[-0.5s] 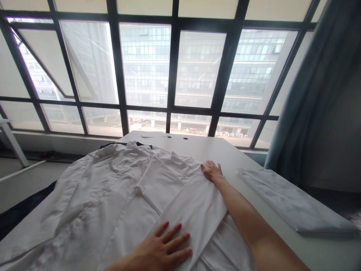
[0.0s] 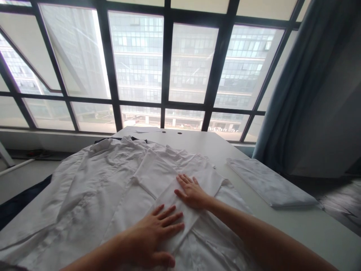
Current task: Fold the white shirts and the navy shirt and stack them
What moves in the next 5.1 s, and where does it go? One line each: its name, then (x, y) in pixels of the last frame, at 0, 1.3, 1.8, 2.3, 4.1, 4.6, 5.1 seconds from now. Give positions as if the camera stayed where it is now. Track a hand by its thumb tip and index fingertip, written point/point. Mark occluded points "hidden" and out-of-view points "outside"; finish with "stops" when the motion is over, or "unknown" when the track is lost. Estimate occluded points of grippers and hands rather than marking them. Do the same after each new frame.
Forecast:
white button-up shirt: (172, 205) (185, 224) (188, 217) (191, 222) (205, 234) (188, 225) (186, 226)
left hand: (177, 270)/(188, 226) (141, 190)/(136, 180) (131, 213)/(121, 212) (129, 224)/(116, 224) (191, 225)/(179, 235) (176, 228)/(178, 206) (175, 229)/(178, 206)
right hand: (175, 188)/(176, 175) (202, 213)/(198, 196) (234, 189)/(235, 185) (244, 209)/(236, 199) unknown

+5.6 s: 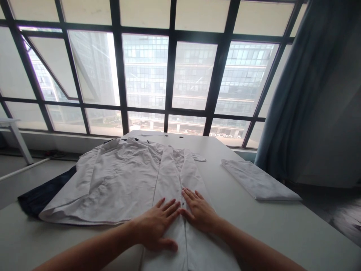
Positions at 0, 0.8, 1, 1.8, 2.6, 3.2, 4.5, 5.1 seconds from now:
left hand: (179, 254)/(185, 211) (172, 231)/(178, 203) (175, 213)/(179, 212) (198, 170)/(195, 163) (171, 174)/(170, 165) (168, 176)/(169, 170) (148, 221)/(165, 216) (163, 226)/(180, 212)
right hand: (179, 210)/(181, 192) (184, 213)/(179, 202) (180, 218)/(177, 210) (171, 228)/(172, 211) (174, 220)/(172, 206) (183, 205)/(178, 198) (203, 217)/(199, 217) (209, 197)/(213, 200)

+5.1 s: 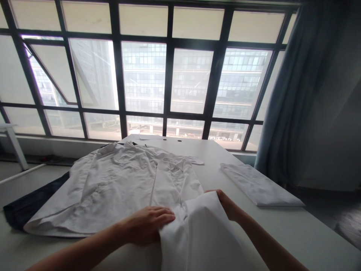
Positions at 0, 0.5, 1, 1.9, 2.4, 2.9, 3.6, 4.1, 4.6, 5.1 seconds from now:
white button-up shirt: (185, 212) (186, 214) (182, 197) (180, 196) (179, 199) (179, 198) (185, 227) (183, 230) (184, 232) (186, 233)
left hand: (158, 236)/(176, 220) (155, 229)/(166, 218) (161, 195)/(160, 204) (160, 197)/(158, 190) (155, 219)/(156, 195) (178, 217)/(183, 202) (180, 249)/(188, 245) (164, 203)/(163, 189) (161, 197)/(161, 187) (172, 225)/(179, 206)
right hand: (206, 204)/(211, 207) (211, 203)/(209, 205) (199, 192)/(203, 200) (202, 191)/(203, 190) (209, 221)/(205, 201) (184, 204)/(181, 190) (192, 195)/(198, 202) (191, 198)/(190, 187) (197, 191)/(200, 183) (202, 186)/(205, 187)

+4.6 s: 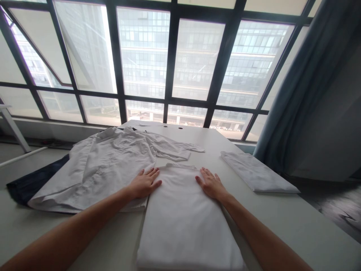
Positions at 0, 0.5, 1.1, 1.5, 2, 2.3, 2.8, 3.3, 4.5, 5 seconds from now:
white button-up shirt: (183, 213) (185, 216) (183, 202) (210, 184) (249, 156) (261, 168) stops
white button-up shirt: (107, 167) (107, 167) (107, 167) (107, 167) (107, 167) (107, 167) (107, 167) (104, 168) (145, 171) (167, 185)
left hand: (161, 181)/(161, 171) (172, 206)/(179, 190) (174, 197)/(172, 182) (166, 194)/(169, 183) (166, 194)/(169, 183) (166, 194)/(169, 183) (160, 185)/(161, 175) (144, 174)/(143, 176) (183, 173)/(180, 176) (175, 182)/(175, 177)
right hand: (197, 176)/(200, 169) (203, 172)/(205, 173) (202, 180)/(206, 188) (232, 165)/(233, 163) (260, 142)/(270, 141) (228, 167)/(232, 163) (237, 173)/(236, 168) (216, 173)/(214, 175) (232, 114)/(230, 110) (199, 160)/(201, 154)

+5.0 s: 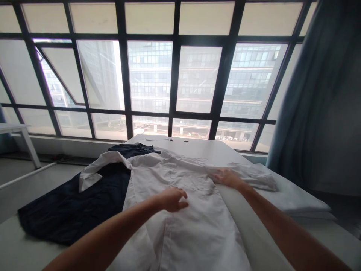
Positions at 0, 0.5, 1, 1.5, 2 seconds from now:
white button-up shirt: (180, 211) (193, 218) (196, 227) (189, 222) (191, 218)
left hand: (188, 206)/(188, 200) (172, 216)/(172, 198) (137, 270)/(120, 263) (185, 194)/(182, 196) (186, 187)/(184, 189)
right hand: (210, 178)/(211, 172) (214, 189)/(213, 181) (218, 191)/(218, 184) (186, 190)/(193, 191) (187, 187)/(190, 192)

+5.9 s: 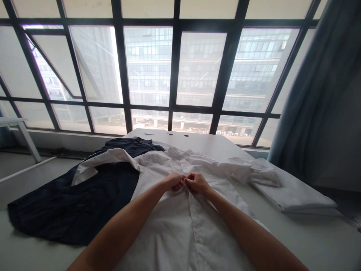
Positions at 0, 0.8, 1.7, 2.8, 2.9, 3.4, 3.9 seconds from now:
white button-up shirt: (187, 209) (187, 211) (187, 211) (185, 201) (184, 198) stops
right hand: (185, 181)/(186, 183) (185, 179)/(186, 183) (185, 180)/(188, 183) (180, 171)/(183, 170) (183, 171)/(186, 172) (186, 168)/(186, 170) (187, 168)/(186, 170)

